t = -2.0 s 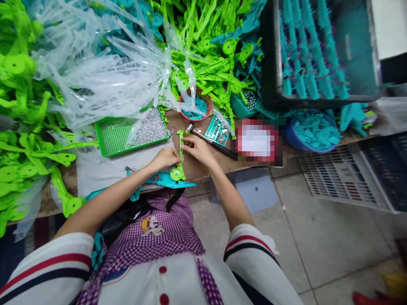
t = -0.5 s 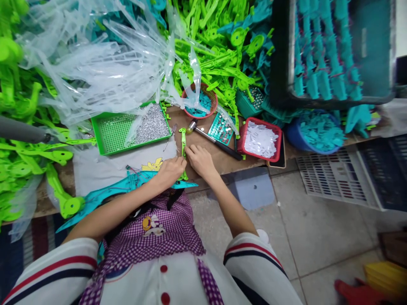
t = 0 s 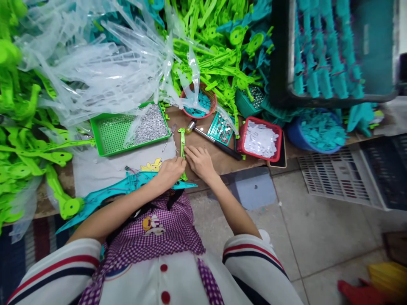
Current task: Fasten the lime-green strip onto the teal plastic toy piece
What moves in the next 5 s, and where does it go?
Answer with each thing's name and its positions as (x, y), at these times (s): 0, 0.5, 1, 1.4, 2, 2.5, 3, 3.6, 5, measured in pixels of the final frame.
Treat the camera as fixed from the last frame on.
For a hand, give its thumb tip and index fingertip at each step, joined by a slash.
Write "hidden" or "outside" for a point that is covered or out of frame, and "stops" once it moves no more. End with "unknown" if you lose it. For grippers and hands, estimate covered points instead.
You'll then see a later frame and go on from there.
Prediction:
left hand: (179, 165)/(182, 165) (178, 166)/(180, 165) (177, 166)/(180, 163) (177, 167)/(179, 165) (176, 164)/(179, 163) (179, 165)/(181, 165) (177, 171)/(181, 166) (168, 175)/(177, 173) (155, 183)/(165, 180)
right hand: (186, 155)/(182, 148) (183, 155)/(182, 149) (183, 157)/(183, 159) (181, 159)/(185, 158) (181, 159)/(184, 155) (180, 157)/(183, 156) (181, 157)/(184, 158) (180, 157)/(184, 158) (175, 169)/(174, 168)

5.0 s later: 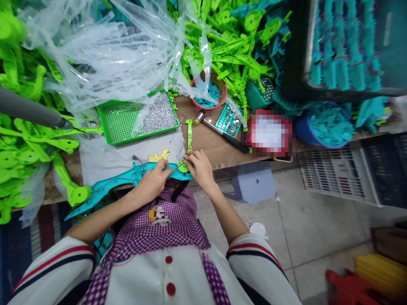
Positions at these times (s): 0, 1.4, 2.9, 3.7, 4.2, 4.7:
left hand: (163, 174)/(173, 171) (164, 165)/(165, 170) (170, 164)/(174, 155) (180, 167)/(186, 159) stops
right hand: (183, 161)/(181, 159) (183, 160)/(181, 159) (184, 161)/(180, 159) (190, 156)/(188, 155) (189, 156)/(189, 154) (186, 167)/(181, 164)

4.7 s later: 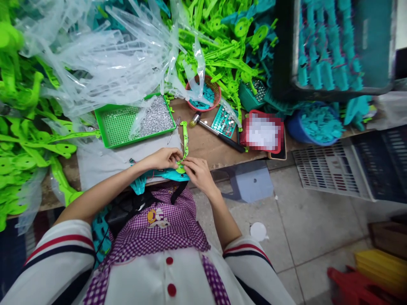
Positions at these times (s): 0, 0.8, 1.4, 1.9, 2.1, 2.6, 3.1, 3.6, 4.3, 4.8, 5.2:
long teal plastic toy piece: (138, 180) (138, 179) (136, 176) (136, 175) (136, 174) (138, 181) (132, 176) stops
left hand: (178, 168)/(182, 160) (174, 169)/(175, 170) (174, 171)/(174, 172) (175, 171)/(174, 172) (175, 170)/(174, 172) (173, 166)/(175, 162) (167, 180)/(167, 174) (161, 177)/(160, 179) (168, 178)/(174, 167) stops
right hand: (184, 168)/(179, 165) (184, 169)/(178, 166) (180, 172)/(177, 166) (180, 171)/(176, 166) (180, 171)/(176, 166) (180, 171)/(176, 166) (179, 170)/(177, 166) (179, 168)/(177, 166) (206, 132)/(202, 131) (185, 140)/(178, 136) (188, 141)/(183, 136)

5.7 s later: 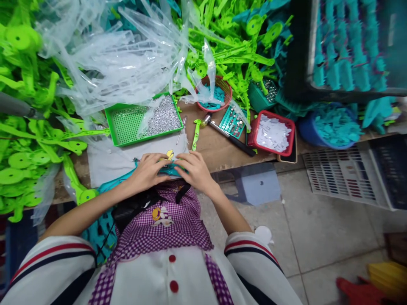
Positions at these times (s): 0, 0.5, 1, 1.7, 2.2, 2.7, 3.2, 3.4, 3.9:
long teal plastic toy piece: (134, 172) (134, 172) (142, 179) (142, 174) (143, 177) (142, 176) (142, 175) (143, 177) (142, 172)
left hand: (169, 176)/(171, 163) (165, 172)/(166, 175) (163, 160)/(172, 164) (164, 161)/(171, 166) (164, 174)/(162, 164) (162, 158)/(163, 157) (160, 158)/(168, 166) (162, 160)/(168, 165) (190, 153)/(193, 145)
right hand: (177, 167)/(172, 163) (174, 168)/(172, 168) (174, 167)/(172, 168) (174, 167)/(173, 168) (174, 167)/(173, 168) (173, 167)/(173, 167) (173, 166)/(172, 168) (174, 168)/(173, 166) (200, 141)/(195, 139)

